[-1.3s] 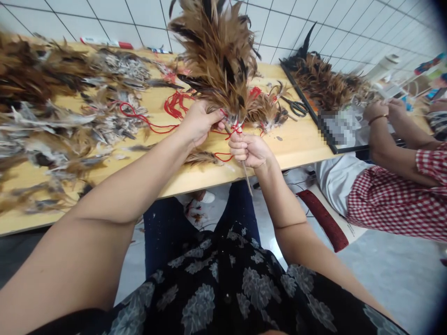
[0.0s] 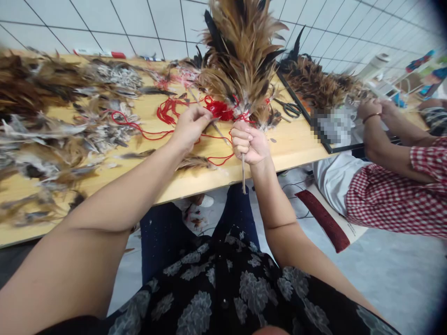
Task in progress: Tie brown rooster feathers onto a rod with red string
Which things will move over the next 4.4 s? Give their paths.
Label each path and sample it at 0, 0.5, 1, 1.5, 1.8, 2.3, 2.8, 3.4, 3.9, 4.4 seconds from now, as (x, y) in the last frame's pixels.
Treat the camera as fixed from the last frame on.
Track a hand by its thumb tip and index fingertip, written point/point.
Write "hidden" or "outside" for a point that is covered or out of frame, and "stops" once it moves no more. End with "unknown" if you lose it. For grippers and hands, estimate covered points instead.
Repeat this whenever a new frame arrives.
rod with brown rooster feathers: (242, 61) (211, 65) (216, 71) (208, 71) (211, 74) (215, 64) (210, 67) (218, 68) (220, 72) (223, 72)
left hand: (211, 115)/(209, 116) (213, 109)/(205, 116) (218, 114)/(208, 118) (219, 119)/(213, 122) (219, 121)/(213, 122) (221, 122)/(214, 122) (226, 122)/(213, 124) (219, 122)/(211, 123) (225, 124)/(214, 126) (227, 127)/(220, 130)
right hand: (234, 127)/(246, 132) (222, 133)/(230, 139) (223, 136)/(233, 139) (223, 129)/(221, 138) (221, 135)/(227, 137) (220, 129)/(224, 136) (217, 135)/(225, 137) (219, 131)/(228, 137) (222, 132)/(231, 139) (221, 138)/(231, 142)

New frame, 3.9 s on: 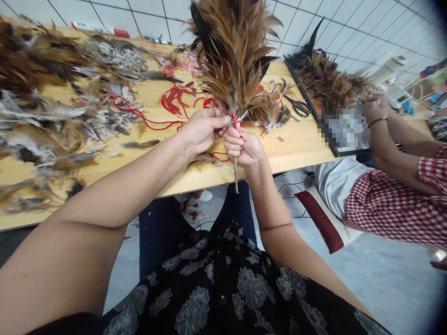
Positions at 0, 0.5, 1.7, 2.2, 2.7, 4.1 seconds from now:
rod with brown rooster feathers: (234, 61) (238, 62) (220, 59) (218, 60) (218, 61) (232, 63)
left hand: (234, 119)/(222, 120) (237, 123)/(229, 125) (245, 115)/(234, 116) (243, 120)/(234, 117) stops
right hand: (229, 127)/(239, 136) (228, 133)/(239, 139) (232, 118)/(229, 125) (226, 120)/(236, 129) (235, 118)/(236, 128) (231, 121)/(237, 129)

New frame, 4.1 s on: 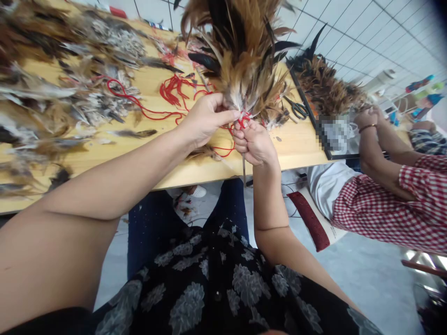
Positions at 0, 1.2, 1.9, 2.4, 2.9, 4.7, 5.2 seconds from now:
rod with brown rooster feathers: (239, 56) (257, 56) (262, 55) (270, 57) (231, 64) (183, 140) (202, 94)
left hand: (244, 117)/(235, 110) (239, 109)/(228, 109) (229, 110)/(225, 109) (226, 108)/(223, 112) (241, 123)/(233, 131) unknown
right hand: (233, 116)/(239, 125) (243, 116)/(253, 126) (242, 124)/(255, 129) (250, 125)/(260, 127) (260, 127)/(260, 126) (277, 151)/(274, 155) (274, 143)/(268, 138)

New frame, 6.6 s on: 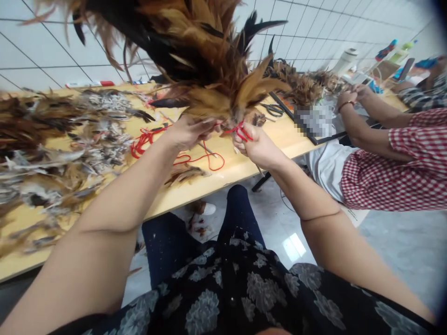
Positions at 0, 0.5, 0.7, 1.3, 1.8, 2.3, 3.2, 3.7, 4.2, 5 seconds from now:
rod with brown rooster feathers: (203, 58) (195, 70) (183, 71) (170, 86) (173, 88) (185, 85) (222, 77) (214, 69) (201, 67) (161, 77)
left hand: (219, 119)/(211, 131) (225, 132)/(223, 136) (239, 132)/(230, 132) (223, 113)/(225, 119) (218, 114)/(216, 128) (218, 112)/(207, 127) (220, 121)/(207, 132) (220, 121)/(202, 134) (195, 93)/(198, 122) (207, 110)/(202, 115)
right hand: (233, 142)/(239, 140) (243, 125)/(239, 124) (242, 117)/(239, 120) (225, 117)/(225, 123) (222, 121)/(222, 123) (209, 122)/(209, 130) (224, 112)/(225, 124) (221, 102)/(218, 119) (206, 101)/(206, 119) (205, 126)/(202, 127)

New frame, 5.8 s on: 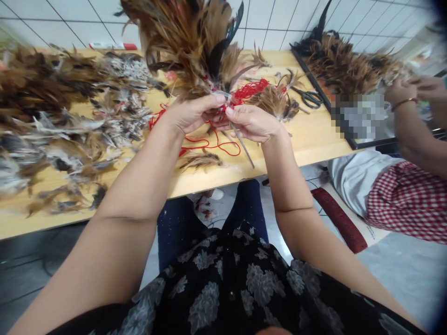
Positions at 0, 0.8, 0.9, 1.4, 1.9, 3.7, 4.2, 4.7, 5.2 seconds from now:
rod with brown rooster feathers: (197, 48) (242, 8) (248, 7) (264, 18) (391, 33) (345, 68) (377, 87) (334, 77) (272, 59)
red string: (196, 142) (174, 122) (174, 122) (221, 107) (230, 104) (170, 120) stops
small tuft of brown feathers: hidden hidden hidden hidden hidden hidden (272, 102) (262, 87) (265, 119)
left hand: (227, 95)/(220, 111) (242, 93)/(220, 106) (241, 96)/(220, 109) (228, 95)/(227, 104) (235, 97)/(230, 98) (267, 97)/(260, 84) (263, 117)/(269, 114) (259, 87)/(257, 86) (258, 128)/(262, 128)
right hand: (214, 109)/(220, 118) (237, 99)/(238, 102) (238, 100)/(239, 103) (245, 100)/(246, 101) (332, 98)/(330, 105) (300, 130)/(297, 134) (324, 138)/(318, 146) (296, 134)/(292, 137) (260, 121)/(261, 130)

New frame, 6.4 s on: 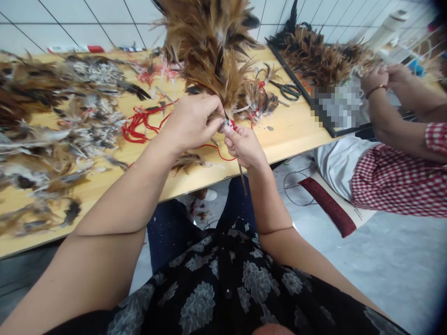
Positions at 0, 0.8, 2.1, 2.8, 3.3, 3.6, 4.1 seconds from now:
rod with brown rooster feathers: (212, 54) (242, 39) (210, 36) (212, 93) (155, 120) (191, 73) (305, 5)
red string: (144, 124) (146, 124) (159, 124) (195, 87) (197, 95) (198, 99) (200, 105)
left hand: (217, 121)/(222, 120) (216, 110)/(213, 96) (233, 118)/(227, 127) (185, 86)/(187, 84) unknown
right hand: (213, 117)/(224, 132) (230, 102)/(238, 122) (238, 109)/(238, 112) (276, 120)/(270, 122) (281, 136)/(276, 136) (305, 128)/(300, 133) (273, 84)/(283, 113)

